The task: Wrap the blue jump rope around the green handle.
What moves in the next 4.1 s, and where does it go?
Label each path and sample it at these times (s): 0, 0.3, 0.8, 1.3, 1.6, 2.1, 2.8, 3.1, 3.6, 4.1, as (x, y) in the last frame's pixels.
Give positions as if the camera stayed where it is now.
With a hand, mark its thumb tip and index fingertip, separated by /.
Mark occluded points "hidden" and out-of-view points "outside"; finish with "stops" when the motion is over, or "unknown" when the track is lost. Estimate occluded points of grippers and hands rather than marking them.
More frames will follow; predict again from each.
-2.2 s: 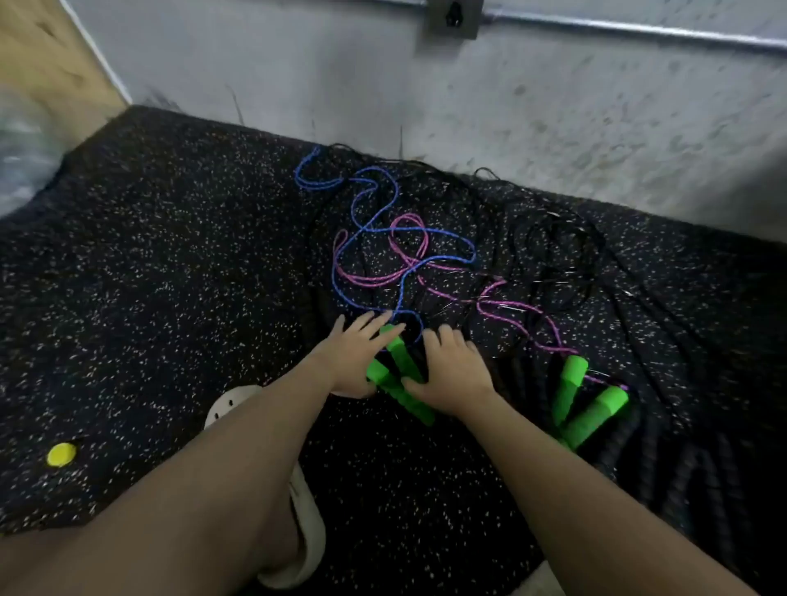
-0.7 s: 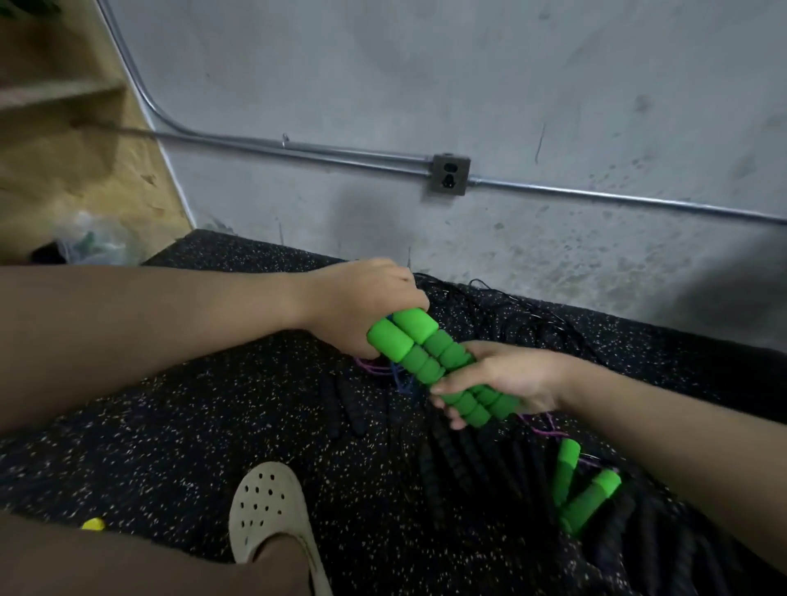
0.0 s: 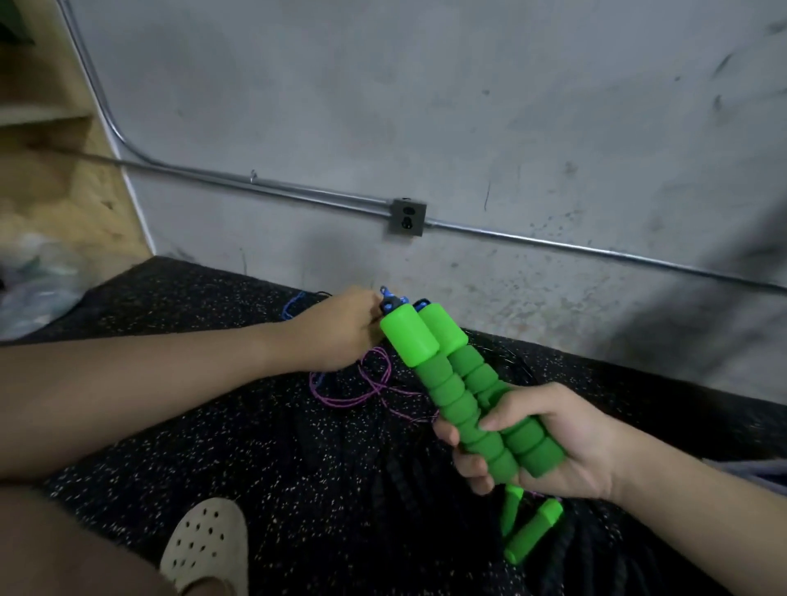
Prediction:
blue jump rope with green handles: (465, 387) (449, 396) (457, 302) (459, 300) (500, 307) (437, 397) (487, 296) (491, 291) (448, 304) (446, 289)
left hand: (403, 326)/(395, 338) (361, 334)/(372, 345) (397, 345)/(397, 352) (404, 381)/(386, 391) (393, 344)/(355, 354) (425, 323)/(376, 338) (451, 319)/(406, 348) (446, 309)/(434, 333) (485, 326)/(456, 351) (460, 306)/(467, 311)
right hand: (479, 431)/(428, 412) (461, 435)/(411, 429) (423, 346)/(412, 324) (437, 342)/(436, 327) (509, 344)/(513, 345) (472, 412)/(475, 399) (467, 342)/(485, 352) (475, 334)/(496, 342) (438, 380)/(446, 328) (416, 352)/(433, 345)

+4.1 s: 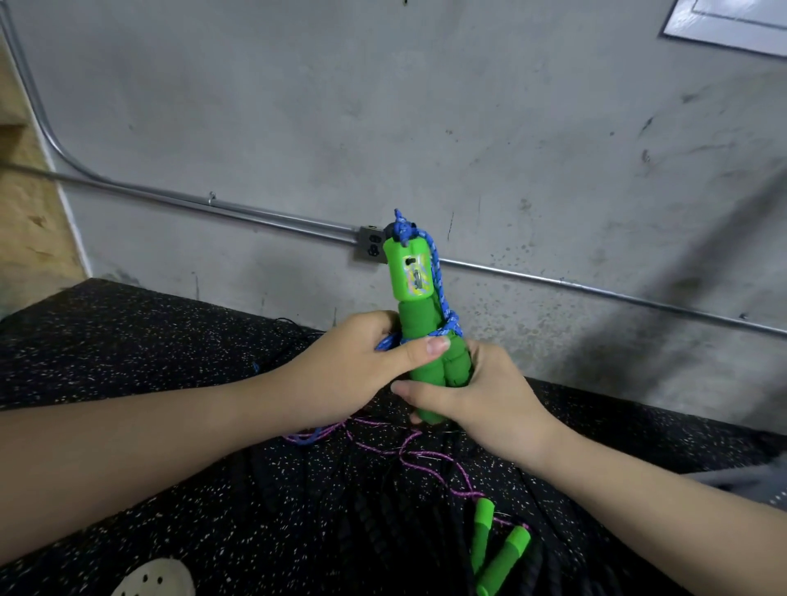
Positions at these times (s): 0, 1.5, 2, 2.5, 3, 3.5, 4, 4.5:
blue jump rope with green handles: (428, 326) (448, 321) (435, 316) (444, 302) (455, 305) (424, 316) (446, 335) (415, 326)
left hand: (443, 343)/(449, 348) (461, 346)/(434, 362) (463, 324)/(443, 355) (441, 319)/(445, 304) (465, 317)/(414, 346) (450, 327)/(403, 360) (443, 329)/(417, 357) (449, 338)/(429, 351)
right hand: (398, 391)/(415, 383) (411, 392)/(428, 386) (407, 396)/(399, 381) (414, 360)/(418, 356) (429, 362)/(416, 350) (398, 391)/(388, 359) (421, 400)/(423, 394) (388, 401)/(386, 384)

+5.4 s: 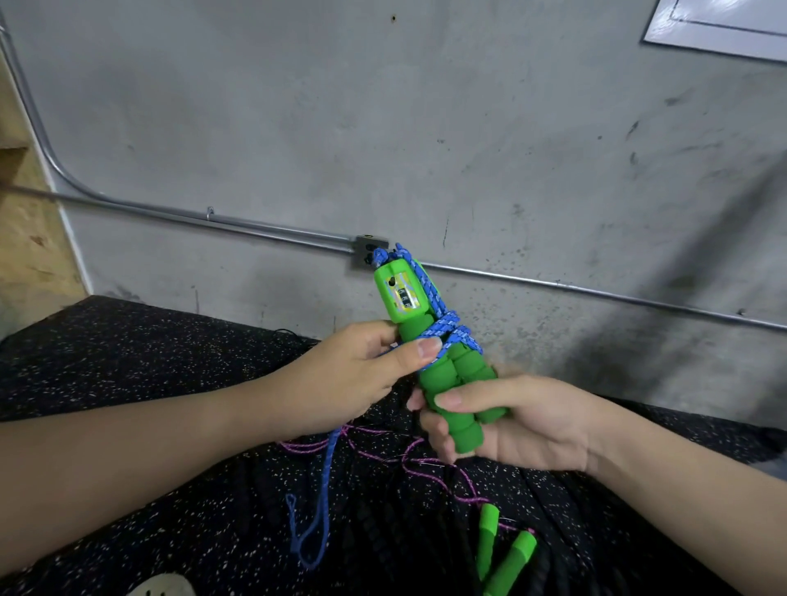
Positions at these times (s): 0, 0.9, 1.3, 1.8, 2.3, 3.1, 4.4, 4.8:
blue jump rope with green handles: (443, 342) (442, 341) (449, 336) (442, 350) (436, 337) (429, 323) (424, 335) (443, 338)
left hand: (440, 343)/(439, 376) (464, 342)/(447, 366) (465, 346)/(395, 369) (435, 335)/(432, 365) (432, 331)/(381, 362) (449, 323)/(431, 352) (451, 334)/(405, 364) (462, 342)/(421, 371)
right hand: (432, 412)/(414, 403) (420, 403)/(409, 406) (411, 401)/(414, 384) (423, 413)/(406, 402) (417, 386)/(443, 398) (407, 391)/(431, 381) (390, 414)/(393, 375) (411, 418)/(415, 402)

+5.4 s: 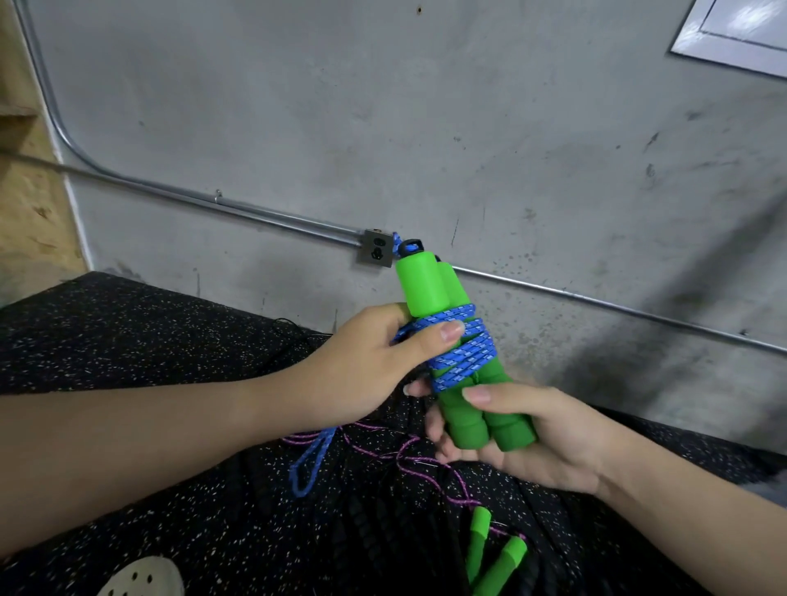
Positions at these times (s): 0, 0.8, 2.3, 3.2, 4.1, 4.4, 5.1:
blue jump rope with green handles: (457, 347) (436, 337) (463, 328) (457, 334) (459, 337) (452, 339) (449, 357)
left hand: (457, 328)/(451, 353) (470, 341)/(436, 342) (457, 322)/(412, 346) (470, 316)/(416, 351) (451, 323)/(387, 356) (452, 335)/(414, 354) (455, 335)/(417, 392)
right hand: (451, 411)/(414, 401) (409, 407)/(437, 400) (438, 383)/(456, 399) (420, 400)/(423, 394) (432, 397)/(439, 393) (434, 389)/(461, 401) (441, 414)/(430, 419)

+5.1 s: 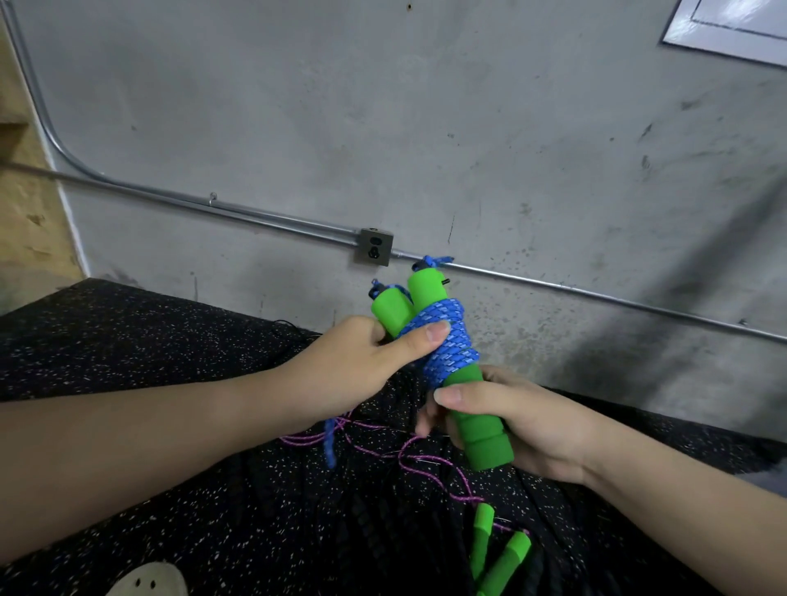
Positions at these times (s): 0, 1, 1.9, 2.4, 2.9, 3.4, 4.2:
blue jump rope with green handles: (445, 354) (447, 352) (439, 324) (454, 344) (452, 343) (450, 350) (477, 372)
left hand: (450, 332)/(414, 390) (449, 358)/(458, 358) (457, 326)/(437, 345) (468, 331)/(401, 361) (460, 350)/(405, 362) (470, 357)/(413, 365) (440, 323)/(447, 311)
right hand: (438, 412)/(428, 417) (425, 414)/(419, 407) (410, 390)/(423, 345) (423, 416)/(430, 390) (425, 399)/(437, 379) (448, 363)/(435, 315) (480, 330)/(450, 371)

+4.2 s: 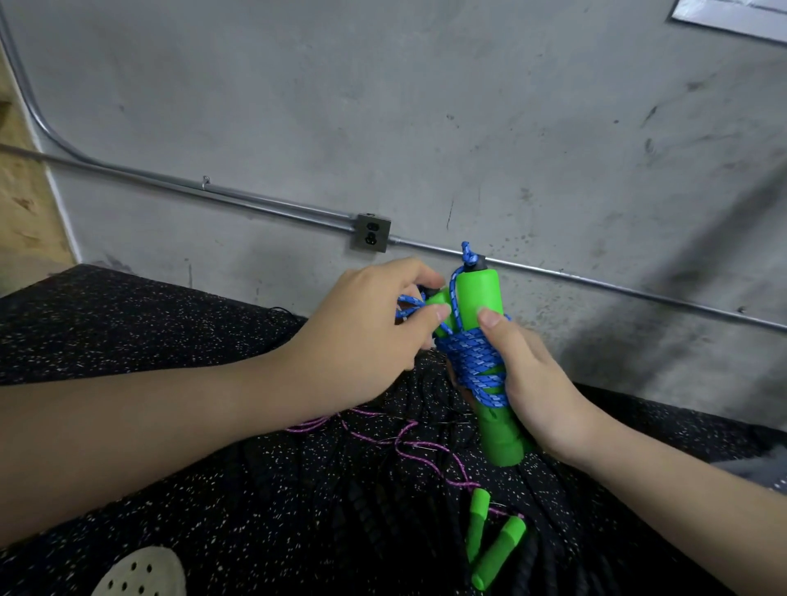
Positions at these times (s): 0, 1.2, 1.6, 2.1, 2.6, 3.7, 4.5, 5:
blue jump rope with green handles: (475, 356) (465, 377) (471, 362) (470, 363) (472, 362) (461, 374) (457, 383) (456, 373)
left hand: (438, 306)/(445, 293) (427, 312)/(422, 321) (431, 281)/(436, 309) (428, 301)/(427, 301) (425, 310)/(435, 311) (440, 319)/(431, 319) (419, 348)/(420, 353) (421, 332)/(423, 312)
right hand: (479, 313)/(447, 356) (459, 325)/(432, 370) (469, 309)/(432, 356) (467, 316)/(441, 360) (471, 317)/(437, 356) (450, 329)/(437, 370) (438, 341)/(430, 364) (443, 324)/(425, 356)

